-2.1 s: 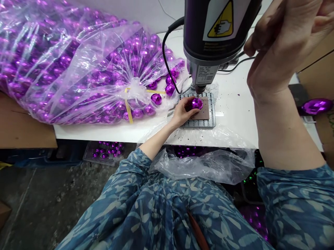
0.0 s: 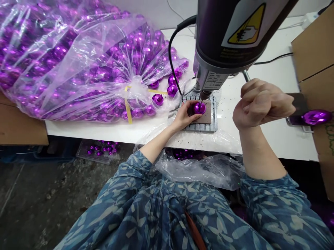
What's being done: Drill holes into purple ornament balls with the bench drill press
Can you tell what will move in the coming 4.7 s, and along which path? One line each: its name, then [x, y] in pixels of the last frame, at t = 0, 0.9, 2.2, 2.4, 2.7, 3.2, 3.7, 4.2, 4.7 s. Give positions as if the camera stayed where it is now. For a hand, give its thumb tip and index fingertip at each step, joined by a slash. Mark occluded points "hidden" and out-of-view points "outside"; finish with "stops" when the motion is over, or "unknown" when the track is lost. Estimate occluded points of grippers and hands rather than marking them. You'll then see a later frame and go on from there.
purple ornament ball: [172, 90] [172, 90] [195, 106] [196, 105] [198, 106] [200, 108] [200, 108] [200, 108] [195, 123]
drill press feed lever: [246, 76] hidden hidden [261, 59] [260, 59] [255, 65] [250, 71] [247, 73] [258, 61]
left hand: [204, 115]/[199, 103] [185, 167]/[186, 156] [194, 106]/[190, 101] [197, 108]/[192, 101] [198, 110]/[193, 101] [201, 115]/[198, 102] [201, 115]/[198, 102] [202, 115]/[198, 102] [202, 130]/[195, 120]

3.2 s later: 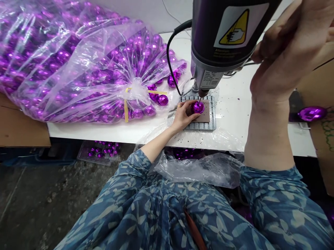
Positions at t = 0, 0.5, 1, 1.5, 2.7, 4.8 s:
purple ornament ball: [198, 108] [199, 107] [198, 107] [194, 122] hidden hidden
purple ornament ball: [163, 100] [163, 100] [163, 100] [163, 100] [194, 104] [189, 157]
drill press feed lever: [247, 64] [243, 70] [241, 72] [249, 60] [249, 61] hidden
left hand: [200, 114]/[196, 102] [200, 114]/[197, 102] [200, 114]/[197, 102] [201, 129]/[194, 119] [195, 106]/[192, 98] [186, 134]/[188, 134]

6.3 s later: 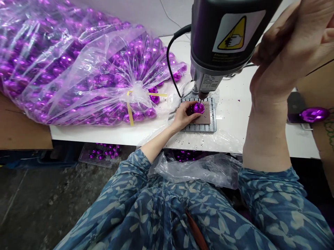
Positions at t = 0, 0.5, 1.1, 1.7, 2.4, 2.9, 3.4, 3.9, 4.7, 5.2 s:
purple ornament ball: [153, 90] [153, 90] [153, 90] hidden hidden [153, 88] [183, 109] [194, 106] [199, 109] [198, 109]
drill press feed lever: [249, 62] [241, 72] [241, 76] [240, 77] [248, 62] [248, 61] [247, 64] [247, 67] [247, 66] [241, 72]
left hand: [200, 114]/[197, 103] [201, 115]/[198, 104] [202, 115]/[198, 104] [202, 115]/[197, 104] [192, 161]/[189, 151] [164, 99]/[165, 95] [180, 105]/[182, 101] [196, 109]/[193, 98] [203, 117]/[197, 104] [203, 117]/[197, 105]
right hand: outside [295, 57]/[270, 88] [260, 84]/[249, 98] [254, 91]/[242, 99] outside/[293, 37] unknown

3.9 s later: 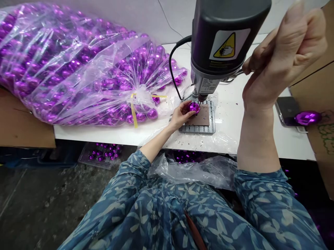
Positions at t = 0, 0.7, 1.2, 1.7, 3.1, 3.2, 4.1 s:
purple ornament ball: [156, 101] [156, 101] [156, 101] [156, 101] [155, 98] [156, 98] [189, 109]
drill press feed lever: [240, 72] [240, 72] [236, 77] [236, 80] [239, 71] stops
left hand: [196, 111]/[193, 101] [202, 119]/[197, 107] [203, 119]/[197, 107] unknown
right hand: [305, 3]/[281, 49] [295, 22]/[274, 59] [269, 68]/[259, 92] [253, 88]/[243, 103] [295, 8]/[275, 45] [294, 8]/[273, 47] [301, 3]/[276, 50]

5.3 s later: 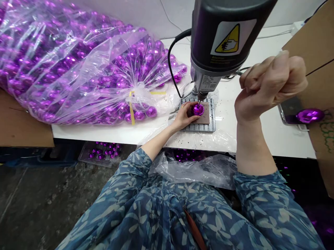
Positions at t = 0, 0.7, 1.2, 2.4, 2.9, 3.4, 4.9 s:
drill press feed lever: [239, 74] [236, 78] [249, 60] [252, 54] [251, 57] hidden [247, 60]
large clear bag of purple balls: [87, 67] [87, 67] [87, 67] [73, 62] [73, 60] [75, 65] [75, 65]
left hand: [201, 116]/[198, 104] [200, 117]/[198, 104] [200, 117]/[196, 104] [172, 74]/[174, 62] [171, 71]/[169, 67] [174, 91]/[175, 85] [194, 108]/[191, 101]
right hand: [285, 53]/[260, 84] [253, 89]/[251, 104] outside/[294, 21] outside/[291, 31] outside/[281, 43] unknown

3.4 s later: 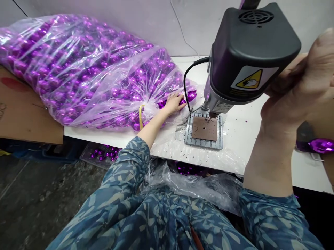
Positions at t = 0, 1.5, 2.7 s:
drill press feed lever: hidden [263, 94] [254, 102]
left hand: [183, 104]/[184, 99] [202, 124]/[199, 116] [210, 134]/[206, 121]

